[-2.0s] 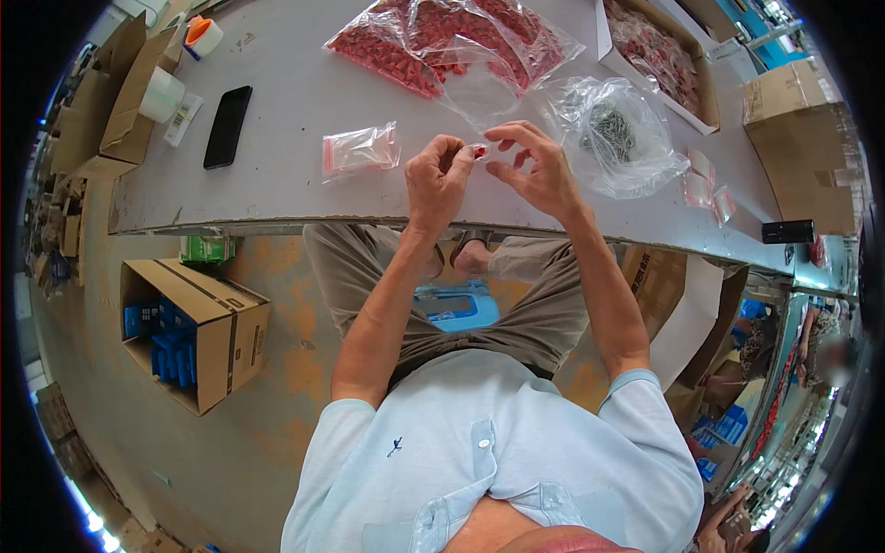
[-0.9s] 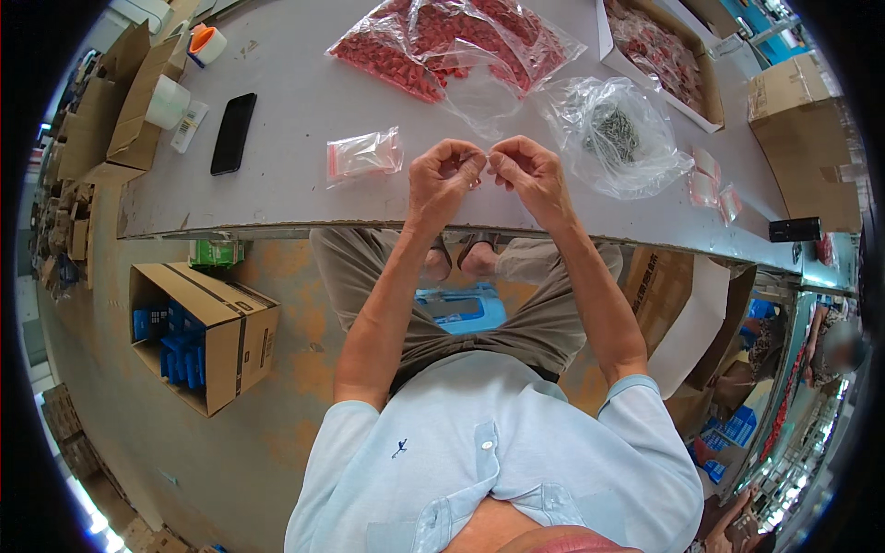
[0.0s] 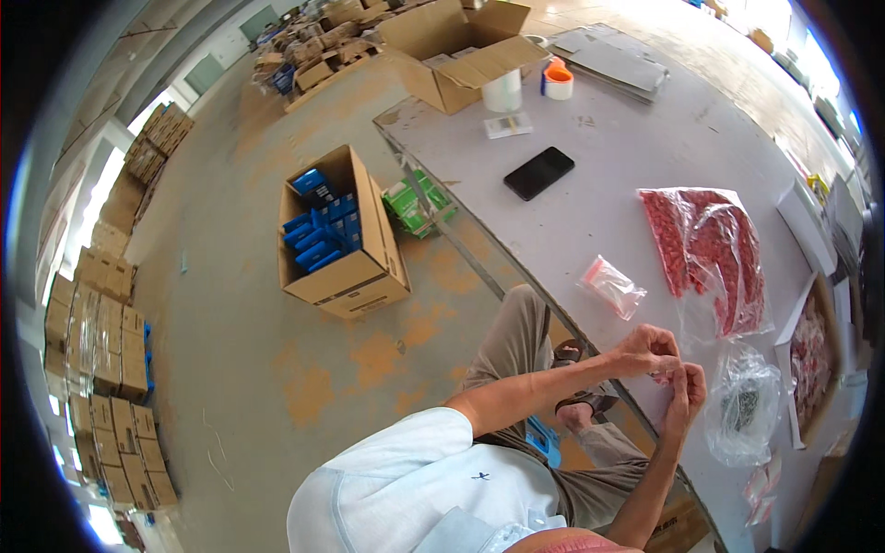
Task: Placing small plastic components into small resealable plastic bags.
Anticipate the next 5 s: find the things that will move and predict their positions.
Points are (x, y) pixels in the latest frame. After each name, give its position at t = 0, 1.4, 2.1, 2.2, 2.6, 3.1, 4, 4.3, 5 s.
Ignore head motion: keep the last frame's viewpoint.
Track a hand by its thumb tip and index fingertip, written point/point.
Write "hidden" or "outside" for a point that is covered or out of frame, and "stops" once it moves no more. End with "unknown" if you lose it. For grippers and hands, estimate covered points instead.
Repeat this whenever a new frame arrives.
left hand: (673, 361)/(672, 361) (663, 360)/(664, 364) (664, 351)/(662, 351) (663, 352)/(662, 351) (690, 378)/(701, 358) (658, 419)/(686, 386) (696, 444)/(763, 373) (675, 413)/(764, 334) (597, 330)/(610, 238)
right hand: (681, 368)/(677, 370) (671, 372)/(668, 371) (747, 398)/(750, 387) (717, 397)/(719, 385) unknown

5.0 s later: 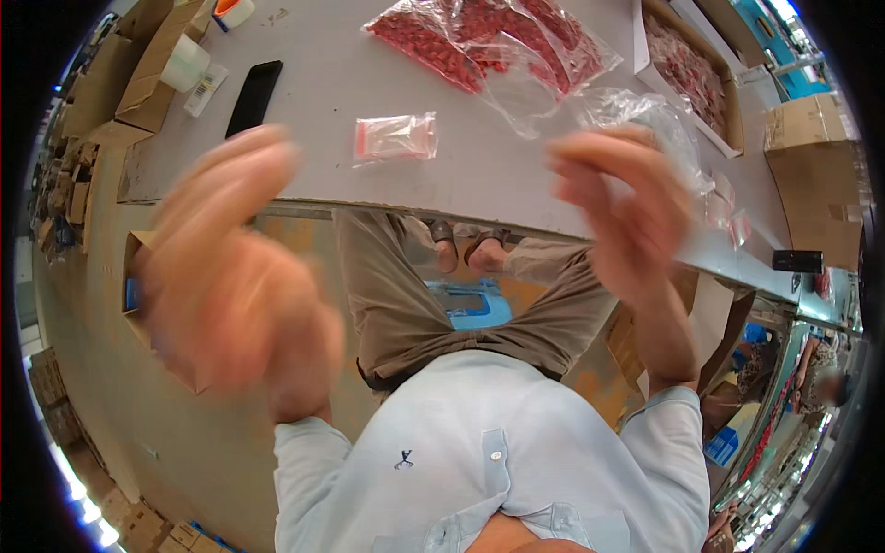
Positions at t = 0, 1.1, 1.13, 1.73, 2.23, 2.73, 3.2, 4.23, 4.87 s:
small clear zip bag: hidden hidden hidden (414, 122) (440, 115) (484, 130) (500, 133) (514, 154) (514, 154)
left hand: (275, 307)/(227, 143) (383, 161)/(383, 138) (383, 162)/(382, 138) (389, 155)/(378, 132) (394, 151)/(386, 129) (415, 153)/(406, 128) (479, 134)/(480, 135) (496, 150)/(496, 148) (488, 142)/(489, 139)
right hand: (567, 169)/(560, 149) (442, 127)/(440, 133) (438, 127)/(437, 134) (433, 124)/(427, 127) (463, 117)/(465, 112) (508, 129)/(509, 122) (525, 135)/(523, 129) (537, 159)/(535, 153) (545, 154)/(540, 154)

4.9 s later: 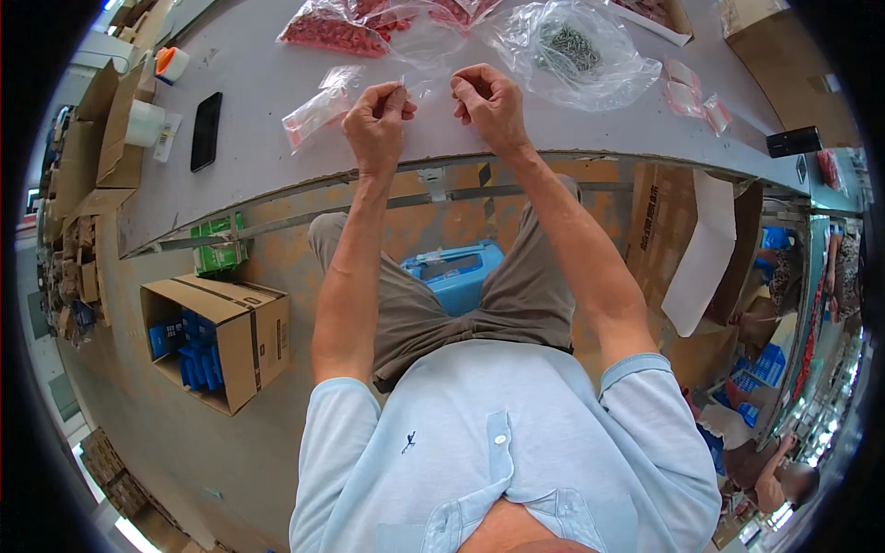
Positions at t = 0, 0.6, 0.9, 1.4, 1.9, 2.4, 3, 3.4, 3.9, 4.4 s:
small clear zip bag: (429, 91) (431, 102) (448, 97) (451, 37) (459, 42) (449, 29) (447, 19) (454, 23) (448, 21) (455, 11)
left hand: (401, 89)/(402, 86) (408, 105)/(404, 108) (426, 99)/(422, 105) (447, 45)/(441, 51) (456, 53)/(451, 59) (445, 35)/(444, 40) (440, 22)/(442, 28) (449, 27)/(446, 30) (425, 28)/(428, 36) outside
right hand: (456, 80)/(454, 82) (454, 105)/(456, 105) (467, 100)/(468, 105) (456, 40)/(459, 44) (464, 36)/(460, 50) (454, 22)/(458, 30) (453, 16)/(452, 31) (463, 26)/(465, 32) (459, 15)/(459, 25) (471, 11)/(466, 23)

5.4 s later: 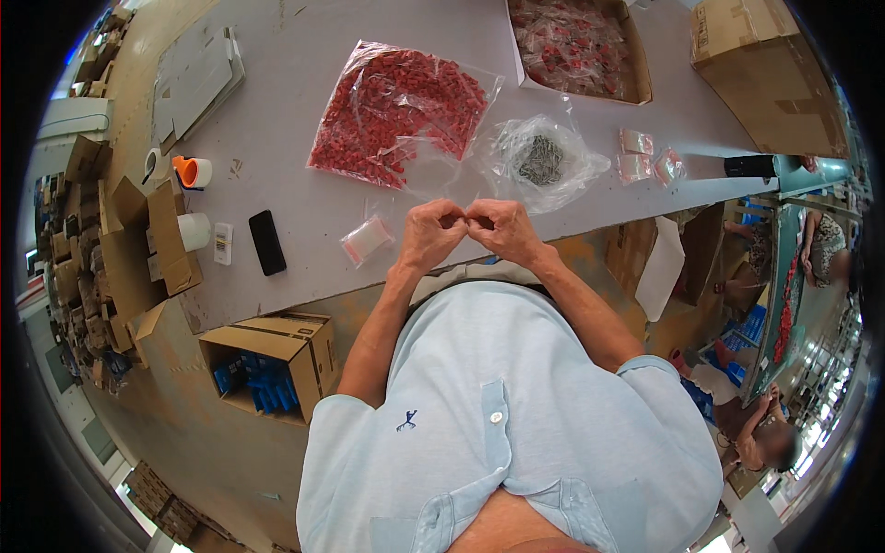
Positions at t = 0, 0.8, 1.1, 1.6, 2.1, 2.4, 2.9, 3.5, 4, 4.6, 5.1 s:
small clear zip bag: (465, 214) (470, 206) (474, 205) (468, 202) (467, 194) (455, 199) (468, 194) (483, 173) (483, 180) (468, 182) (467, 188)
left hand: (461, 219)/(461, 215) (458, 215)/(460, 216) (465, 213)/(465, 216) (457, 203)/(457, 205) (456, 205)/(457, 204) (446, 207)/(446, 208) (457, 200)/(458, 200) (469, 177)/(468, 176) (475, 181)/(474, 182) (460, 185)/(462, 187) (457, 189)/(459, 191)
right hand: (471, 222)/(471, 219) (479, 216)/(479, 223) (479, 212)/(479, 219) (475, 212)/(473, 215) (535, 177)/(533, 163) (515, 176)/(518, 170) (548, 167)/(545, 167) (512, 177)/(506, 176) (492, 186)/(492, 177) (542, 158)/(544, 151) (541, 166)/(540, 162)

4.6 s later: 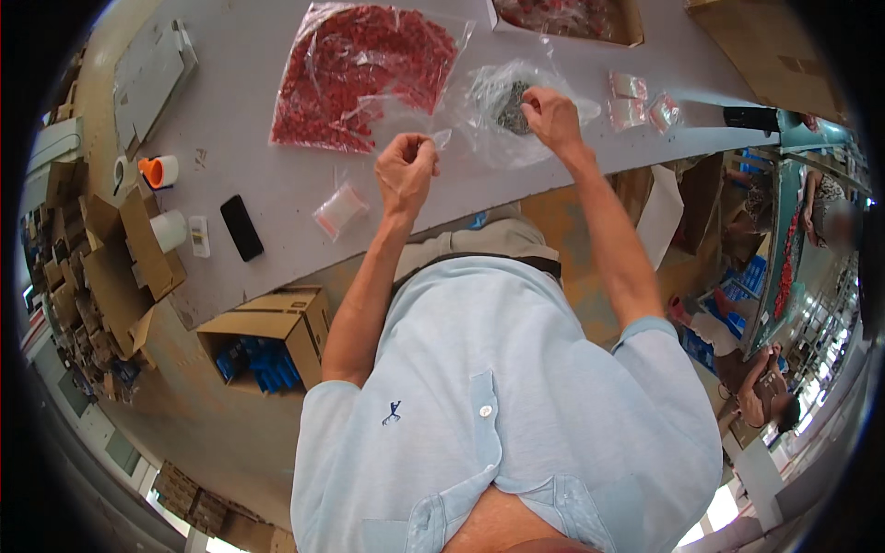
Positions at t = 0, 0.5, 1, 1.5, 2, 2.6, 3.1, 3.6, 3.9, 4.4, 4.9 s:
small clear zip bag: (438, 140) (438, 146) (447, 144) (448, 145) (395, 190) (370, 193) (380, 169) (382, 152) (381, 147) (399, 161) (404, 165)
left hand: (429, 144)/(432, 146) (427, 149)/(429, 150) (436, 148)/(437, 149) (440, 154)/(440, 153) (387, 195)/(390, 195) (364, 201)/(369, 201) (372, 176)/(376, 176) (372, 159)/(376, 160) (373, 156)/(374, 157) (394, 163)/(394, 162) (401, 167)/(400, 167)
right hand: (520, 106)/(523, 99) (522, 114)/(520, 111) (470, 146)/(469, 138) (456, 153)/(457, 141) (394, 137)/(390, 132) (373, 129)/(373, 127) (406, 127)/(411, 126) (405, 139)/(414, 138) (389, 147)/(391, 140) (398, 153)/(398, 150) (408, 163)/(410, 161)

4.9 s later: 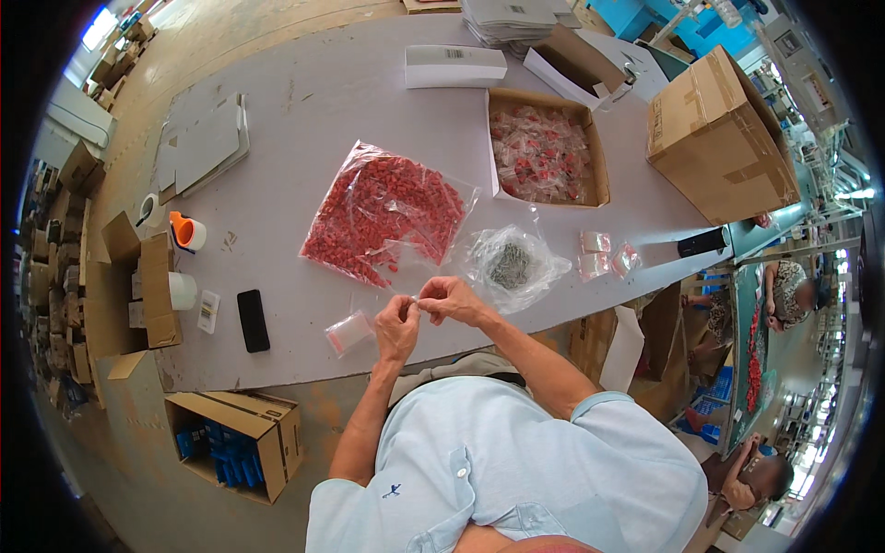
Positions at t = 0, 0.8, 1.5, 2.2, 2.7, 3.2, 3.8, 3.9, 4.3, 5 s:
small clear zip bag: (416, 303) (404, 312) (383, 324) (420, 301) (427, 300) (430, 305) (430, 296) (431, 297) (436, 302) (439, 304)
left hand: (413, 304)/(412, 304) (397, 314)/(397, 315) (378, 327)/(381, 328) (419, 305)/(418, 302) (425, 304)/(424, 299) (424, 304)/(421, 300) (419, 290)/(420, 293) (410, 285)/(410, 286) (433, 298)/(432, 292) (435, 297)/(434, 293)
right hand: (421, 302)/(421, 300) (429, 291)/(428, 288) (397, 265)/(397, 264) (423, 304)/(420, 297) (428, 299)/(430, 293) (432, 301)/(436, 295) (442, 293)/(443, 291) (444, 291)/(445, 290) (446, 289)/(445, 291) (444, 298)/(443, 296)

